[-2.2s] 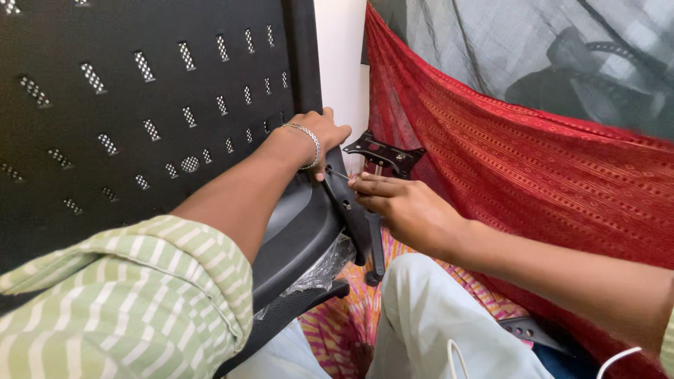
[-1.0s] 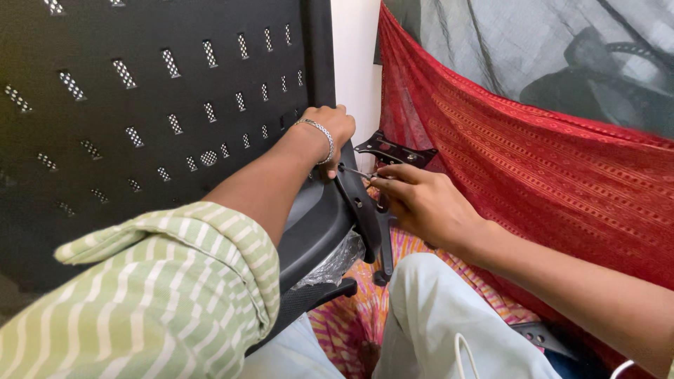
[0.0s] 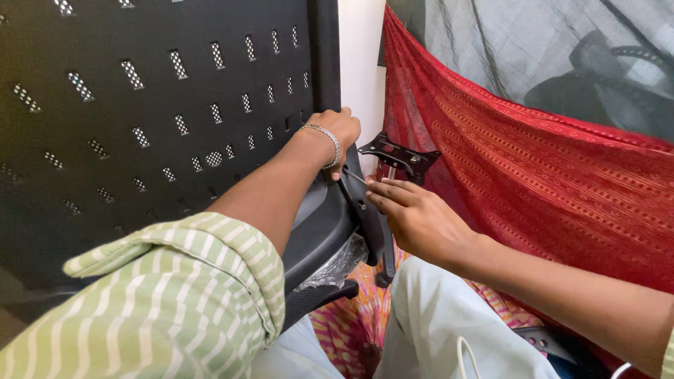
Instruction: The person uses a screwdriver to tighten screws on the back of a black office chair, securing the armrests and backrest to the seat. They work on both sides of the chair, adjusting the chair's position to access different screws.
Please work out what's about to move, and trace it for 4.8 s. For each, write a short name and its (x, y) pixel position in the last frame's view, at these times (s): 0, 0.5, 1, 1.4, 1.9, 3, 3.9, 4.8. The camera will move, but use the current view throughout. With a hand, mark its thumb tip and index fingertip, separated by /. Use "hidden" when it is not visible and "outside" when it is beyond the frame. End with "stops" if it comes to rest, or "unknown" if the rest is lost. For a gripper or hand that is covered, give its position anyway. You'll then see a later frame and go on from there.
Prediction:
black office chair: (211, 189) (207, 192) (207, 194) (206, 191) (206, 192) (205, 195) (210, 203) (210, 203)
black-handled screwdriver: (369, 184) (375, 196) (374, 189) (374, 190) (384, 197) (368, 207) (344, 189) (356, 177)
left hand: (331, 176)/(344, 136) (327, 178)/(340, 146) (326, 177)/(339, 143) (326, 178)/(337, 148) (328, 180)/(339, 144) (327, 190)/(336, 150) (239, 197)/(317, 177) (221, 233)/(310, 196)
right hand: (390, 213)/(365, 190) (384, 193)/(381, 188) (383, 204)/(384, 178) (377, 200)/(364, 179) (379, 190)/(379, 197) (368, 202)/(360, 219) (329, 217)/(322, 209) (332, 202)/(326, 199)

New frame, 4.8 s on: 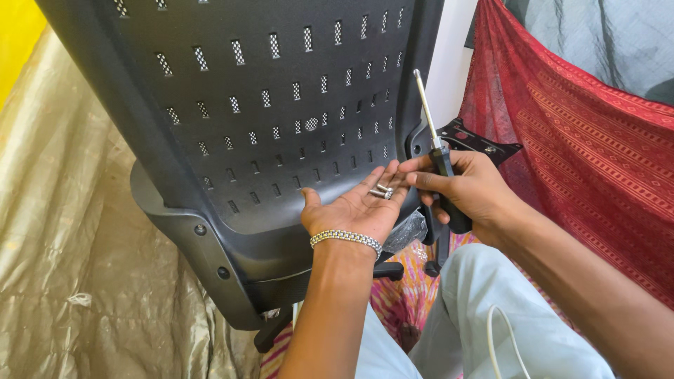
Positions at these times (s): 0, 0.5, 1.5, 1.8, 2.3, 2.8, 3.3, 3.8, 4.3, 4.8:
black office chair: (295, 163) (295, 163) (303, 163) (312, 162) (330, 161) (336, 149) (334, 138) (309, 141) (311, 146) (312, 147)
black-handled screwdriver: (439, 156) (419, 172) (371, 213) (363, 222) (303, 256) (308, 245) (313, 240) (303, 253) (298, 252) (300, 263)
silver screw: (384, 189) (382, 195) (337, 231) (333, 242) (282, 275) (281, 260) (287, 255) (279, 266) (279, 268) (282, 271)
left hand: (302, 191)/(386, 171) (294, 189)/(381, 175) (216, 241)/(221, 268) (211, 237)/(229, 263) (244, 237)/(260, 271) (238, 219)/(250, 256) (244, 211)/(260, 235) (233, 226)/(249, 248) (233, 231)/(253, 246) (234, 231)/(256, 246)
right hand: (411, 177)/(404, 175) (398, 197)/(388, 191) (347, 240)/(345, 237) (339, 249)/(338, 246) (284, 283)/(282, 277) (280, 269)/(282, 264) (286, 266)/(291, 264) (280, 279)/(288, 272) (279, 284)/(290, 275) (276, 288)/(288, 277)

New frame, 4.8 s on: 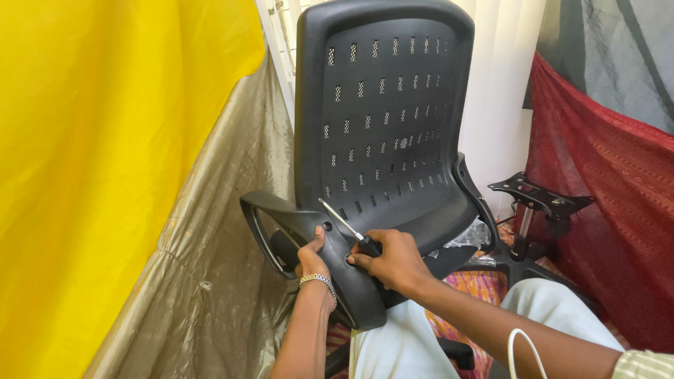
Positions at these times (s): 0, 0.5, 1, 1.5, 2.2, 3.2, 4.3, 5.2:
black office chair: (371, 172) (363, 166) (366, 168) (361, 166) (361, 171) (359, 174) stops
black-handled screwdriver: (366, 243) (400, 261) (399, 278) (397, 277) (396, 279) (388, 278) stops
left hand: (318, 226)/(329, 244) (338, 248)/(328, 257) (343, 250)/(335, 258) (341, 250)/(334, 260) (343, 252)/(335, 259) (334, 252)/(324, 257) (337, 249)/(326, 258) (326, 244)/(322, 252)
right hand: (350, 259)/(357, 255) (412, 278)/(401, 252) (411, 292)/(398, 263) (414, 295)/(403, 275) (407, 297)/(406, 277) (412, 299)/(394, 276) (400, 290)/(392, 262) (401, 273)/(401, 258)

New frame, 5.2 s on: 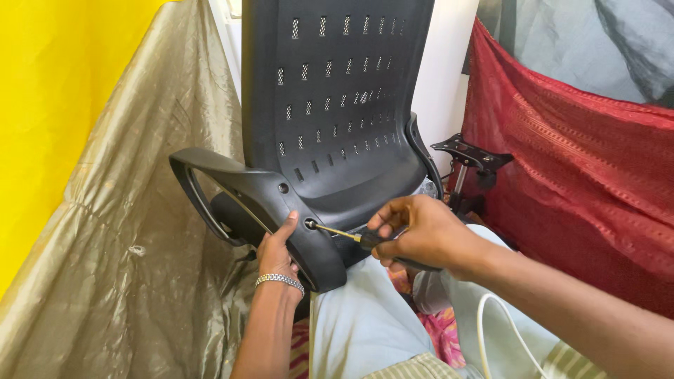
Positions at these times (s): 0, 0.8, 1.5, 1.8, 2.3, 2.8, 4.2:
black-handled screwdriver: (368, 241) (368, 254) (368, 255) (370, 245) (369, 252) (369, 238) (363, 251)
left hand: (294, 212)/(289, 222) (298, 216)/(290, 226) (304, 220)/(292, 229) (303, 222)/(293, 227) (310, 223)/(295, 227) (309, 222)/(295, 228) (305, 229)/(293, 228)
right hand: (379, 238)/(378, 222) (366, 256)/(366, 255) (373, 243)/(374, 263) (378, 265)/(383, 239) (380, 243)/(374, 259) (386, 254)/(385, 237) (376, 257)/(379, 271)

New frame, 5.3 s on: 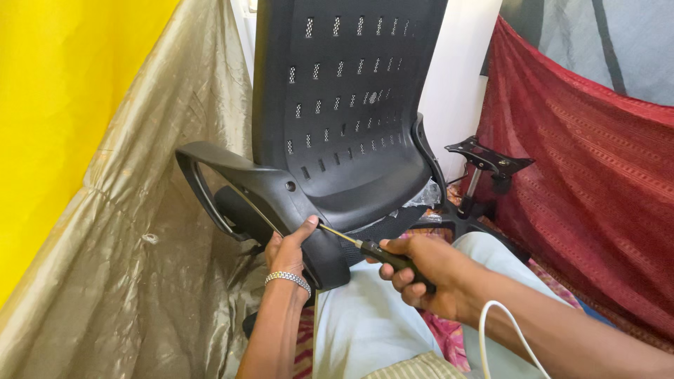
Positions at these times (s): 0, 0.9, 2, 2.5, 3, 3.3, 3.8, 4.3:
right hand: (386, 244)/(372, 258) (387, 269)/(391, 250) (378, 258)/(377, 253) (393, 255)/(391, 235) (386, 246)/(385, 248) (390, 255)/(394, 239) (382, 239)/(388, 259) (386, 249)/(391, 247)

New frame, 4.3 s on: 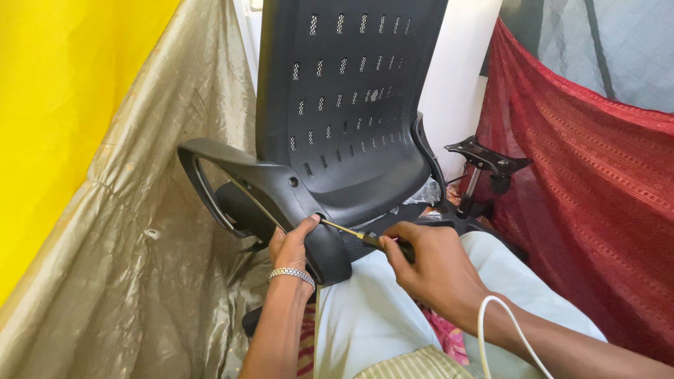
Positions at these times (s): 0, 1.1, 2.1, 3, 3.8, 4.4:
left hand: (316, 217)/(305, 216) (315, 216)/(303, 217) (317, 213)/(307, 211) (300, 207)/(309, 211) (308, 209)/(304, 212) (315, 210)/(303, 207)
right hand: (386, 246)/(391, 245) (383, 237)/(376, 259) (379, 276)/(389, 248) (381, 250)/(386, 245) (381, 267)/(389, 251) (381, 232)/(384, 245)

